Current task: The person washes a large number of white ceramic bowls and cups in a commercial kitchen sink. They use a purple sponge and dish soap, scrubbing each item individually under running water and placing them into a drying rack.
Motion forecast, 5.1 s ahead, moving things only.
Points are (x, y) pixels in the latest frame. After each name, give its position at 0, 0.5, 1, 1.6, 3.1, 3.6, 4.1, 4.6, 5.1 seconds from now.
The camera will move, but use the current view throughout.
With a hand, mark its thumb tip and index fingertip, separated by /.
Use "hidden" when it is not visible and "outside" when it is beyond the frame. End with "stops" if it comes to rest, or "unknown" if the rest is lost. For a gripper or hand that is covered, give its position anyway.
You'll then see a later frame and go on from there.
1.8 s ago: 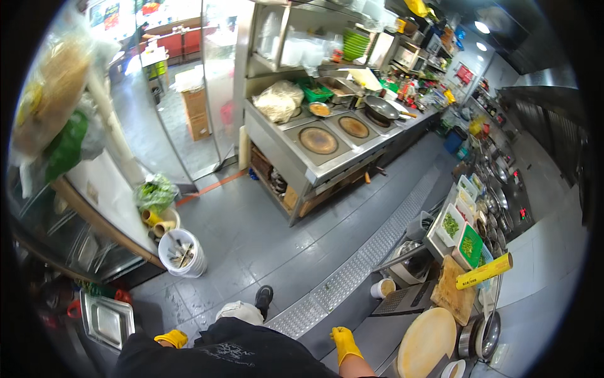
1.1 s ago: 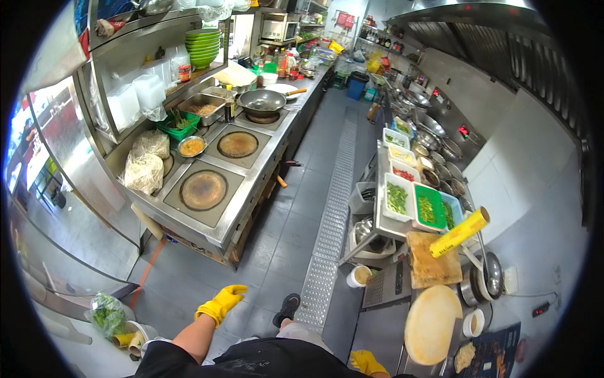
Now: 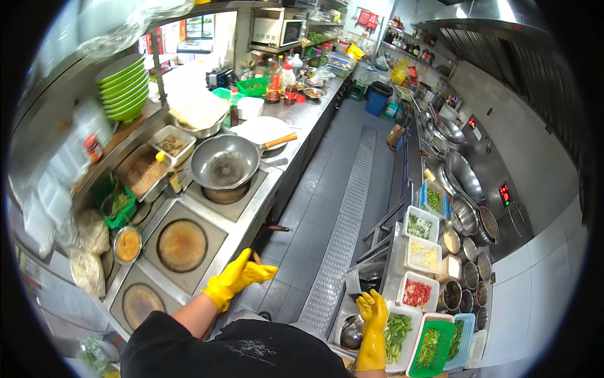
clear plastic bag of meat: hidden (321, 76) (321, 76) (321, 76) (304, 79) (313, 77) (311, 68) (333, 68) (333, 68)
left hand: (244, 250)/(267, 272) (308, 175)/(323, 193) (312, 121)/(324, 140) (352, 92)/(357, 104) (291, 79)/(287, 84) (294, 82)/(296, 82) (297, 72)/(292, 76) (317, 80)/(311, 74) (343, 67)/(342, 63)
right hand: (381, 298)/(372, 292) (410, 227)/(402, 224) (384, 147)/(377, 146) (408, 161)/(405, 163) (389, 116)/(388, 118) (382, 130)/(382, 126) (379, 120)/(380, 122) (388, 135)/(389, 136) (379, 121)/(379, 124)

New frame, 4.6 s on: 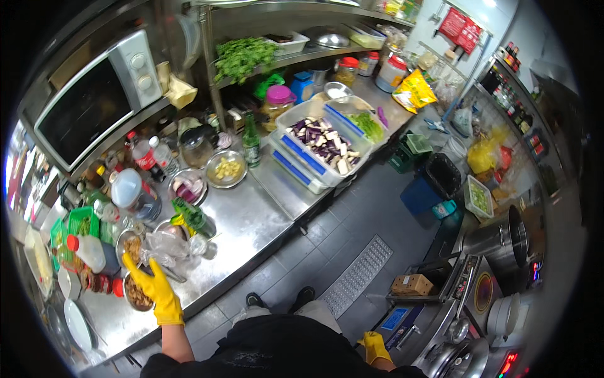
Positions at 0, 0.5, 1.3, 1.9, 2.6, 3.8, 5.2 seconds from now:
purple cleaning cloth: (382, 117) (382, 117) (382, 117) (388, 102) (351, 215) (111, 354) hidden
left hand: (150, 262)/(126, 253) (247, 231)/(245, 217) (281, 286)/(277, 289) (375, 321)/(371, 327) (377, 324)/(375, 326) (314, 374)/(317, 372) outside
right hand: (363, 332)/(363, 335) (382, 282)/(380, 284) (386, 148)/(388, 141) (382, 97)/(378, 95) (343, 215)/(336, 216) (114, 348)/(107, 353) unknown

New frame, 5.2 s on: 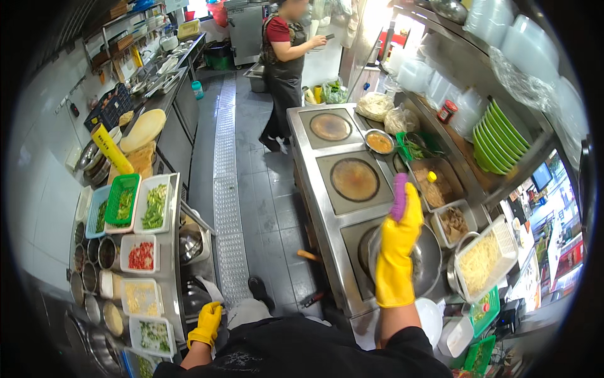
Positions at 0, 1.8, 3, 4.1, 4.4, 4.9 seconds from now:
purple cleaning cloth: (399, 196) (288, 95) (319, 144) (273, 90) (266, 83) (252, 80)
left hand: (221, 309)/(220, 305) (184, 165)/(184, 169) (189, 165)/(190, 167) (209, 108)/(209, 111) (206, 99)/(206, 102) (208, 118)/(208, 120)
right hand: (388, 209)/(401, 187) (291, 91)/(298, 91) (316, 145)/(316, 146) (269, 120)/(270, 120) (264, 82)/(266, 80) (252, 78)/(253, 79)

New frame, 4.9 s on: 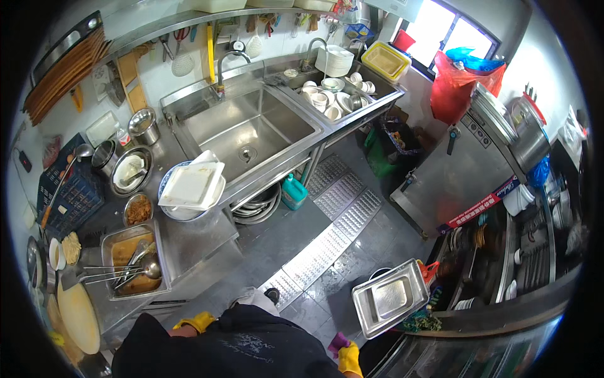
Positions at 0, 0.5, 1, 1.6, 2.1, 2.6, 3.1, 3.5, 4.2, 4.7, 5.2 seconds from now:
purple cleaning cloth: (339, 344) (387, 296) (366, 104) (321, 82) (317, 84) (338, 81) (331, 81) (334, 78) (344, 81) (346, 83) (347, 84)
left hand: (215, 322)/(216, 321) (278, 224)/(275, 224) (285, 263)/(283, 267) (321, 158)/(317, 158) (327, 92)/(328, 95) (325, 99)/(320, 99) (322, 90)/(312, 92) (312, 94)/(305, 93) (314, 86)/(310, 86) (319, 87)/(318, 85) (318, 80)/(317, 78)
right hand: (341, 343)/(341, 343) (374, 278)/(374, 279) (370, 105)/(368, 98) (320, 82)/(319, 81) (317, 82)/(315, 78) (339, 82)/(335, 78) (333, 81)/(332, 78) (335, 76)/(333, 75) (344, 77)/(341, 76) (347, 79)/(345, 79) (348, 81)/(345, 78)

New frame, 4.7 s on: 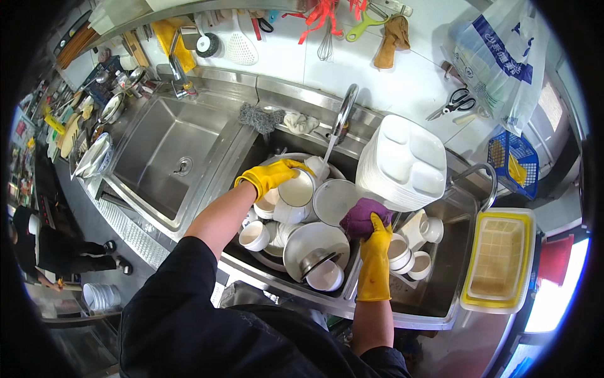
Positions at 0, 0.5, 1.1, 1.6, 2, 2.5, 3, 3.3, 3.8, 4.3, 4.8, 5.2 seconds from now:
purple cleaning cloth: (363, 217) (359, 222) (358, 226) (336, 233) (335, 211) (330, 186) (328, 194) (331, 192) (330, 196) (331, 195) (318, 171) (314, 174)
small white ceramic bowl: (296, 187) (316, 177) (324, 174) (318, 171) (321, 165) (320, 153) (326, 157) (319, 151) (330, 166) (318, 170) stops
left hand: (299, 178)/(310, 174) (315, 166)/(325, 161) (327, 162)/(335, 155) (328, 161)/(335, 151) (324, 151)/(327, 154) (318, 145)/(326, 141) (327, 149)/(341, 136) (317, 137)/(318, 133) (317, 152)/(320, 151) (312, 160)/(318, 148) (317, 164)/(318, 160) (318, 163)/(318, 168)
right hand: (372, 214)/(378, 208) (368, 218)/(374, 209) (368, 225)/(375, 219) (342, 237)/(352, 235) (337, 209)/(348, 207) (335, 184)/(341, 180) (340, 195)/(346, 193) (339, 190)/(344, 187) (335, 195)/(340, 193) (335, 196)/(343, 191) (300, 177)/(306, 170) (303, 170)/(305, 170)

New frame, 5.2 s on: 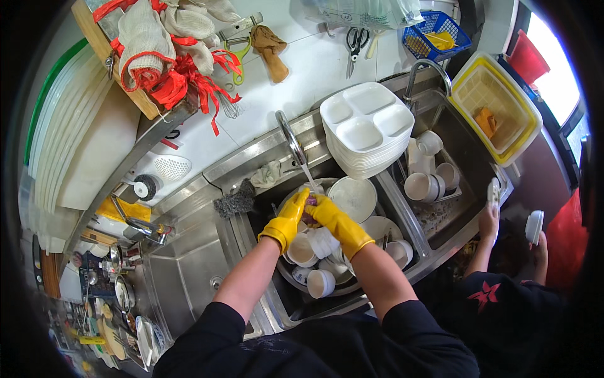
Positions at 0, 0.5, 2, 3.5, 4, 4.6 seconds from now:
purple cleaning cloth: (311, 200) (328, 206) (310, 192) (326, 190) (330, 194) (333, 207)
left hand: (306, 191)/(310, 193) (292, 195)/(286, 186) (300, 182)/(307, 182) (289, 192)/(301, 188) (321, 183)/(315, 176) (313, 199)/(321, 197)
right hand: (301, 206)/(302, 204) (325, 208)/(328, 206) (303, 188)/(304, 178) (330, 193)/(327, 178) (319, 200)/(316, 197) (338, 208)/(338, 194)

